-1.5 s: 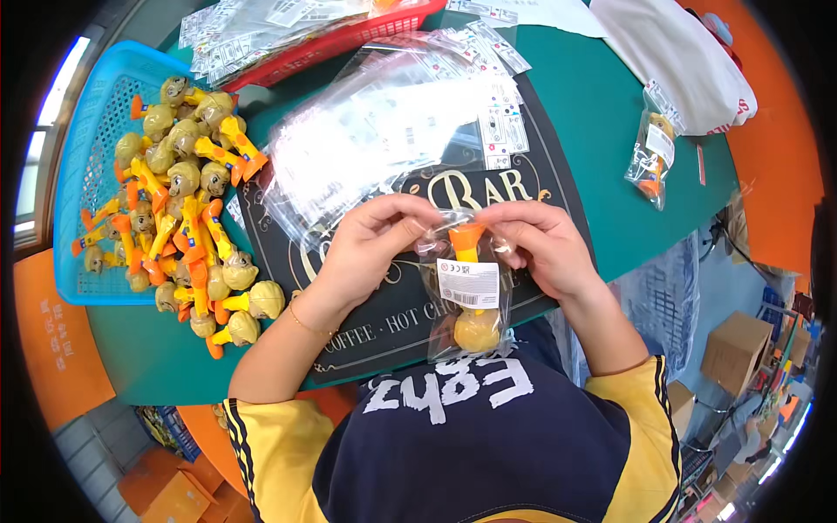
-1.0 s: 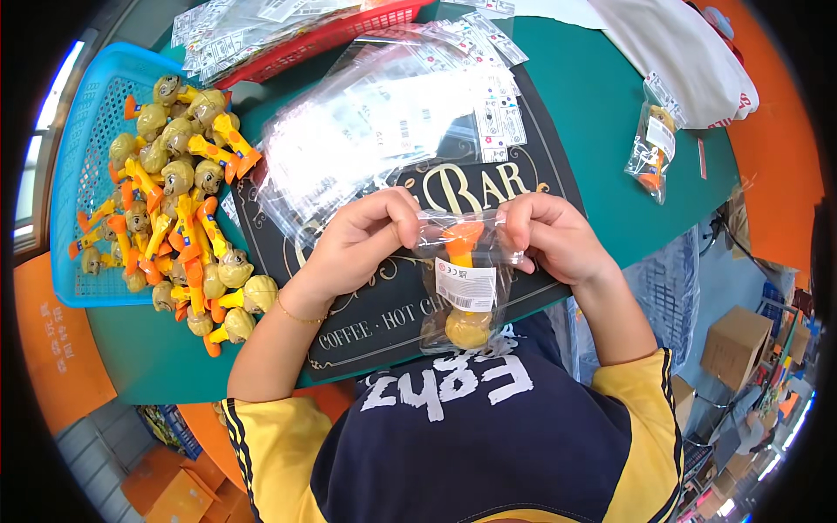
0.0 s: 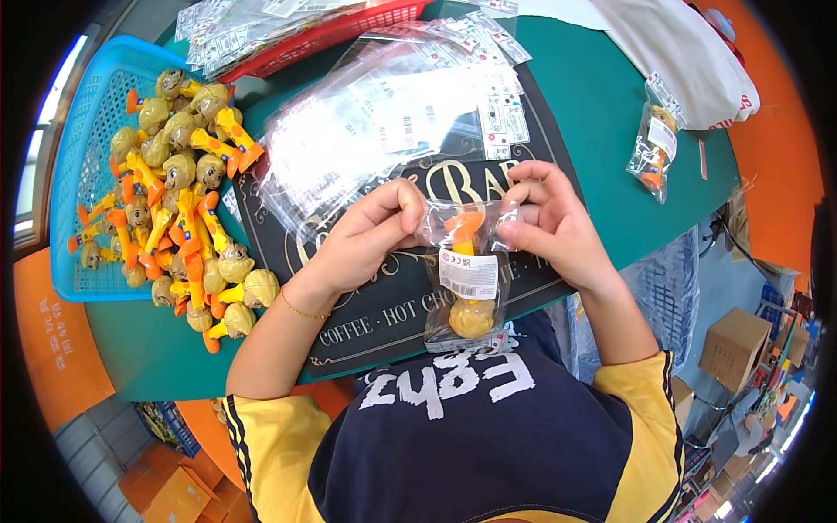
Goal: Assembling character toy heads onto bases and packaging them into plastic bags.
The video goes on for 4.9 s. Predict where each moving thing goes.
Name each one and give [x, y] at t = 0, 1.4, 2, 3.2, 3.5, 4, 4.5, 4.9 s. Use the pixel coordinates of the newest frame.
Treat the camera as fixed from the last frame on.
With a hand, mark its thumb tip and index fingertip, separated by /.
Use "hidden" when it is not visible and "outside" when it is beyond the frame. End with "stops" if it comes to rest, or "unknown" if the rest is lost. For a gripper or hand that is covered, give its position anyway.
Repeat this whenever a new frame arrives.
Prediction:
bagged yellow doll toy: [467, 276] [475, 261] [483, 277] [640, 186] stops
yellow doll toy with orange base: [246, 292] [246, 292] [246, 292] [264, 297] [419, 296] [531, 197] [518, 188] [508, 188]
clear plastic bag with label: hidden hidden hidden hidden hidden hidden [370, 169] [373, 255]
left hand: [417, 214]/[403, 225] [440, 223]/[438, 225] [450, 249]/[450, 240] [275, 305]/[270, 266] [431, 326]/[424, 255] [371, 197]/[355, 144] [371, 203]/[347, 172] [456, 289]/[459, 256]
right hand: [509, 215]/[509, 182] [519, 224]/[524, 173] [465, 232]/[467, 205] [481, 219]/[479, 200] [429, 313]/[402, 265] [517, 212]/[502, 189] [500, 202]/[496, 179] [488, 204]/[487, 193]

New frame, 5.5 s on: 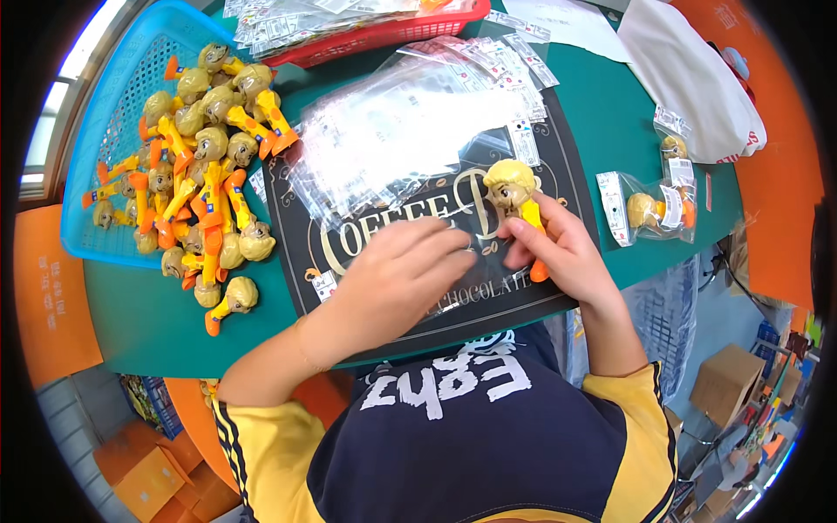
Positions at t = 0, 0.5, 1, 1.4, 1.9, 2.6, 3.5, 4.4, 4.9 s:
yellow doll toy with orange base: [526, 209] [525, 202] [514, 218] [536, 242] [513, 237] [497, 253] [485, 238] [452, 276] [449, 281]
clear plastic bag with label: [416, 277] [427, 292] [426, 294] [428, 294] [421, 299] [417, 313] [419, 308] [417, 312] [416, 314]
left hand: [447, 279]/[463, 249] [471, 254]/[481, 235] [459, 269]/[471, 255] [462, 265]/[470, 253] [458, 257]/[471, 251] [472, 275]/[485, 267] [474, 263]/[485, 250] [469, 251]/[474, 243] [468, 252]/[473, 243]
right hand: [512, 227]/[503, 213] [517, 213]/[501, 204] [507, 235]/[495, 207] [546, 266]/[543, 230] [531, 244]/[532, 219] [513, 247]/[510, 225] [503, 240]/[499, 218] [491, 248]/[497, 240] [511, 263]/[505, 240]

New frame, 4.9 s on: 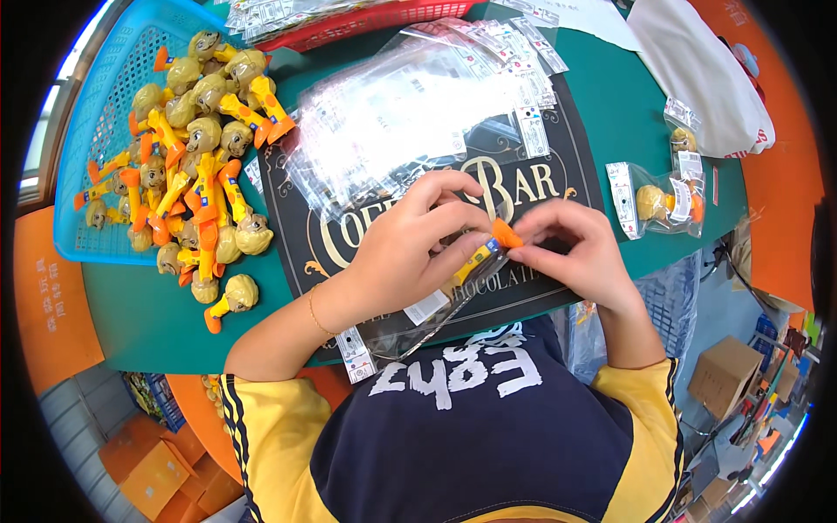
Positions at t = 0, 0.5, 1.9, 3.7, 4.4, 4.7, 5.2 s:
yellow doll toy with orange base: [458, 275] [457, 270] [436, 302] [418, 313] [412, 312] [414, 300] [405, 308]
left hand: [477, 243]/[482, 234] [479, 248]/[486, 235] [486, 257]/[495, 248] [491, 256]/[498, 243] [486, 261]/[497, 243] [427, 299]/[419, 270] [451, 280]/[423, 249]
right hand: [521, 255]/[515, 231] [526, 242]/[515, 222] [505, 279]/[489, 256] [481, 271]/[464, 244] [478, 264]/[478, 247] [475, 267]/[481, 251] [507, 270]/[477, 249]

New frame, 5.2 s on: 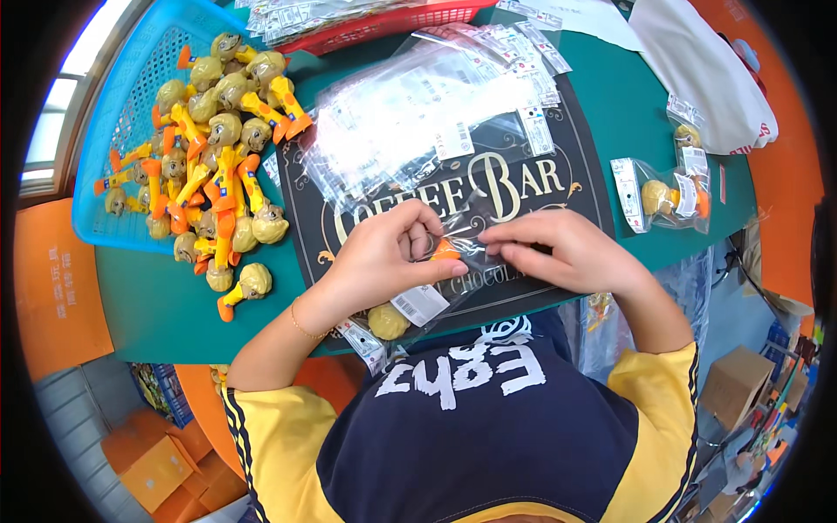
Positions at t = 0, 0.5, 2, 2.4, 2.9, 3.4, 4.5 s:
yellow doll toy with orange base: [415, 298] [412, 292] [447, 262] [447, 258] [447, 259] [449, 255] [455, 232]
clear plastic bag with label: [418, 298] [415, 288] [440, 265] [441, 262] [439, 264] [440, 260] [449, 241]
clear plastic bag with label: [471, 139] [471, 139] [503, 196] [516, 143] [508, 146] [465, 83] hidden
left hand: [460, 271]/[433, 242] [462, 212]/[460, 210] [443, 176]/[451, 178] [440, 169]/[447, 168] [441, 166]/[449, 166] [441, 160]/[450, 160] [436, 166]/[445, 156]
right hand: [515, 262]/[486, 241] [497, 262]/[504, 255] [678, 317]/[681, 299] [596, 300]/[592, 278] [535, 128]/[556, 97] [467, 52]/[483, 40] [503, 189]/[499, 184]

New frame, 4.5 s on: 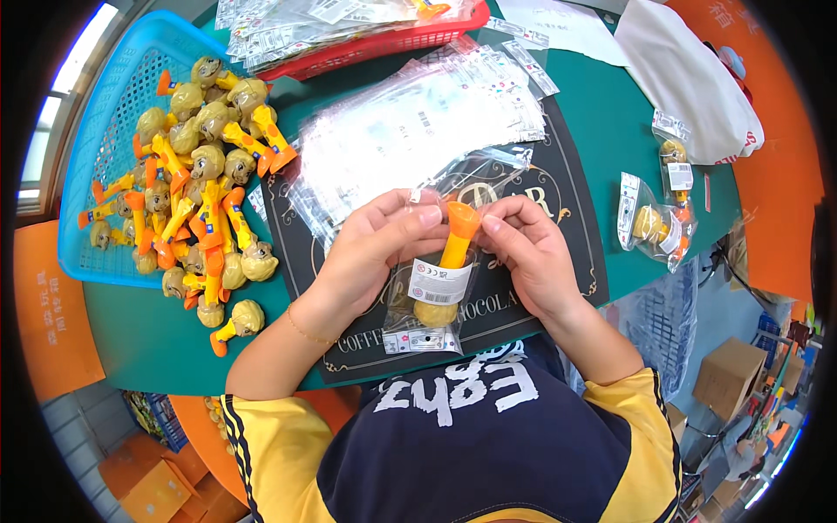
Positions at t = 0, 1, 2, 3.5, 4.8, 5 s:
yellow doll toy with orange base: [445, 268] [444, 269] [447, 286] [452, 288] [450, 287] [444, 278]
clear plastic bag with label: [438, 277] [439, 277] [443, 289] [447, 294] [446, 290] [441, 283]
left hand: [423, 204]/[431, 189] [409, 203]/[414, 203] [426, 213]/[432, 200] [411, 228]/[407, 239] [411, 217]/[397, 225] [404, 212]/[391, 219]
right hand: [491, 222]/[486, 216] [493, 206]/[486, 203] [494, 219]/[477, 195] [511, 245]/[501, 255] [525, 249]/[508, 258] [536, 244]/[526, 245]

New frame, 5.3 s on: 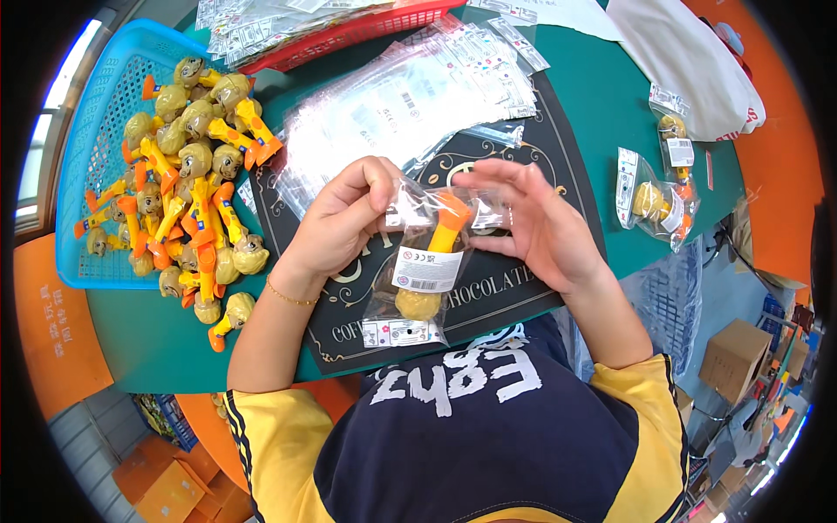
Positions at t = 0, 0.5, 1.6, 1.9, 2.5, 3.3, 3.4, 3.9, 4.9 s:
yellow doll toy with orange base: [430, 261] [427, 260] [421, 252] [424, 255] [437, 253] [448, 247] [444, 249] [450, 247] [455, 245]
clear plastic bag with label: [426, 268] [424, 266] [414, 257] [417, 262] [427, 260] [441, 251] [437, 253] [443, 254] [449, 250]
left hand: [392, 195]/[379, 204] [389, 191]/[379, 200] [382, 180]/[378, 173] [382, 185]/[376, 178] [382, 178]/[377, 169] [408, 204]/[406, 206] [403, 200]/[401, 204] [395, 187]/[396, 191] [409, 203]/[405, 197]
right hand: [530, 165]/[479, 169] [499, 218]/[481, 219] [467, 236]/[472, 246] [469, 227]/[459, 224] [478, 222]/[472, 223] [493, 217]/[488, 213] [490, 219]/[485, 215] [497, 216]/[490, 212] [501, 212]/[498, 212]

